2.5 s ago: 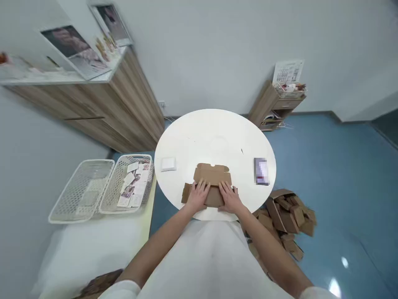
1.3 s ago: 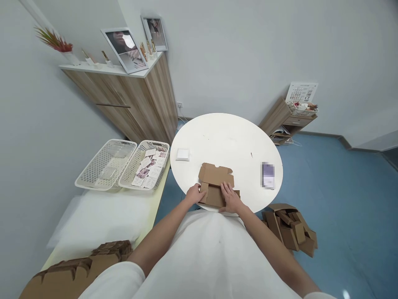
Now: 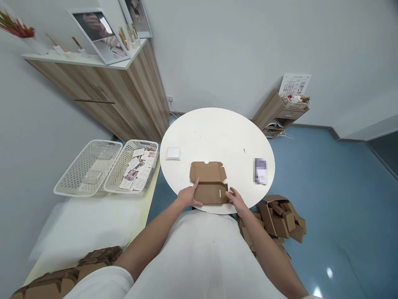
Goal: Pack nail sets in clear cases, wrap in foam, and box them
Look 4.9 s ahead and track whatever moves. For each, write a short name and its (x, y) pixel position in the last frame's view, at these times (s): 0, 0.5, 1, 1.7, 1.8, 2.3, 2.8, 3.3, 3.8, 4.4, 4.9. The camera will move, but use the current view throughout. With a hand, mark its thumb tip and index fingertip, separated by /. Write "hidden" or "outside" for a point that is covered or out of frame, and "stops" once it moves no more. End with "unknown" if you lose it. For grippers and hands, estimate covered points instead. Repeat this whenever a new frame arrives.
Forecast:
brown cardboard mailer box with white label: (209, 184) (209, 183) (214, 177) (224, 168) (225, 165) (225, 163) stops
white foam-wrapped packet: (173, 154) (173, 154) (173, 154) (173, 154) (173, 154) (173, 154) (173, 154) (173, 154) (175, 157) (221, 165) (229, 172)
left hand: (202, 206)/(199, 181) (203, 206)/(198, 180) (207, 197)/(194, 179) (218, 183)/(211, 176) (220, 181)/(212, 173) (219, 184)/(208, 173) (188, 173)/(181, 168) (168, 161)/(164, 154) (169, 165)/(171, 159) (212, 174)/(215, 167) (225, 179)/(223, 181)
right hand: (228, 192)/(231, 187) (221, 195)/(222, 195) (222, 192)/(227, 189) (234, 187)/(234, 180) (234, 185)/(235, 178) (234, 186)/(238, 177) (215, 176)/(215, 172) (177, 158)/(182, 155) (177, 162)/(182, 158) (226, 174)/(226, 168) (231, 182)/(228, 175)

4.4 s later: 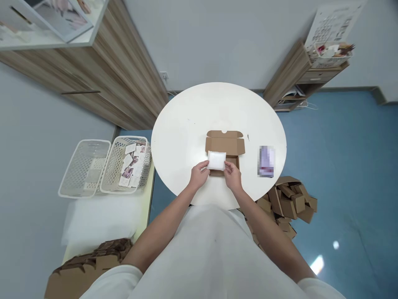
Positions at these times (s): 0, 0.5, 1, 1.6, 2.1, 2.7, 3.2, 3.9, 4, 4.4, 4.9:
brown cardboard mailer box with white label: (228, 149) (228, 149) (225, 156) (226, 167) (225, 182) (224, 180) stops
white foam-wrapped packet: (216, 161) (226, 169) (229, 175) (229, 175) hidden hidden hidden hidden hidden hidden hidden
left hand: (207, 171)/(210, 162) (222, 176)/(220, 178) unknown
right hand: (224, 170)/(223, 162) (230, 177)/(227, 169) (249, 150)/(242, 149) (252, 160)/(238, 160) (244, 185)/(238, 177) (236, 192)/(233, 178) (277, 210)/(274, 208) (274, 196)/(270, 195) unknown

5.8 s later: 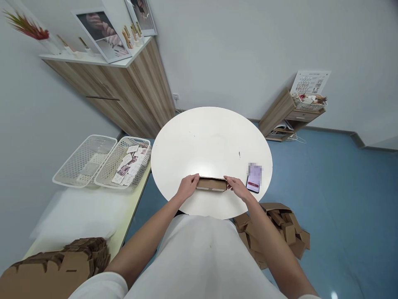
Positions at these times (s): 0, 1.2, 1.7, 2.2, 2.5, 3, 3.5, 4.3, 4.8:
brown cardboard mailer box with white label: (211, 184) (206, 178) (199, 192) (203, 196) (213, 207) (228, 236) (260, 252) (263, 247) (263, 247)
left hand: (198, 177)/(201, 179) (197, 178)/(196, 172) (195, 194)/(191, 187) (192, 197)/(189, 185) (203, 204)/(204, 189) (251, 237)/(247, 225) (319, 292)/(306, 277) (267, 238)/(260, 230) (191, 220)/(191, 215)
right hand: (228, 178)/(223, 178) (224, 178)/(223, 173) (215, 196)/(220, 187) (211, 199)/(216, 188) (221, 216)/(231, 208) (261, 272)/(273, 273) outside (282, 258)/(283, 258) (217, 220)/(219, 208)

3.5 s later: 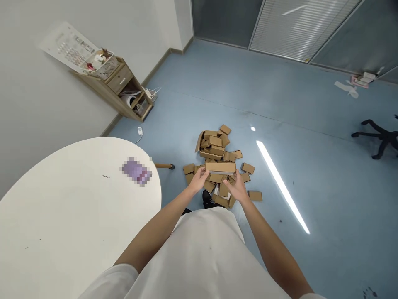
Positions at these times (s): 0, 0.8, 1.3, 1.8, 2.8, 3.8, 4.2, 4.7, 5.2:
left hand: (208, 170)/(208, 168) (168, 196)/(169, 194) (114, 295)/(121, 283) outside outside outside outside outside outside
right hand: (225, 182)/(237, 168) (187, 186)/(189, 184) (133, 251)/(128, 239) outside outside outside outside outside outside

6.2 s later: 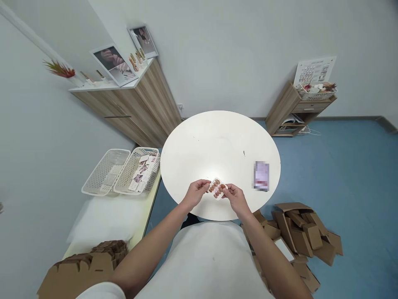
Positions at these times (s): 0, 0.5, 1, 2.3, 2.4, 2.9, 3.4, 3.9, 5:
card of reddish-brown press-on nails: (216, 189) (215, 182) (213, 185) (170, 178) (171, 178) (170, 176) (169, 171) (169, 170) (170, 167)
left hand: (210, 185)/(211, 186) (212, 188)/(210, 187) (211, 195)/(210, 174) (167, 183)/(166, 174) (167, 183)/(167, 174) (167, 183)/(166, 175) (165, 182)/(166, 172) (163, 182)/(167, 172) (153, 196)/(155, 183)
right hand: (224, 187)/(222, 188) (222, 181)/(222, 177) (220, 181)/(218, 176) (173, 183)/(176, 173) (174, 182)/(177, 172) (171, 182)/(177, 173) (168, 180)/(174, 171) (167, 183)/(171, 173) (174, 187)/(173, 180)

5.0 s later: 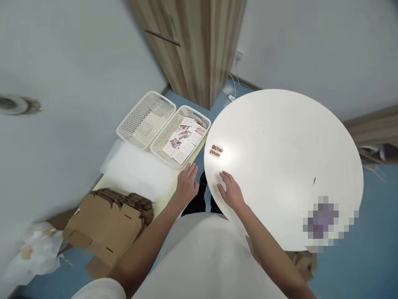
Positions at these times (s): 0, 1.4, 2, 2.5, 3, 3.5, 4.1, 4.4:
clear plastic case: (144, 130) (144, 130) (144, 131) (127, 132) (154, 184) (237, 227) (277, 223) (284, 222)
left hand: (194, 182)/(200, 166) (118, 131)/(130, 130) (127, 124)/(140, 129) (106, 134)/(121, 133) (140, 192)/(136, 184) (236, 223)/(232, 203) (281, 224)/(275, 213) (284, 231)/(275, 219)
right hand: (220, 184)/(220, 172) (149, 137)/(144, 130) (147, 137)/(147, 130) (137, 137)/(133, 128) (162, 195)/(166, 188) (249, 236)/(249, 217) (291, 235)/(294, 216) (298, 222)/(297, 213)

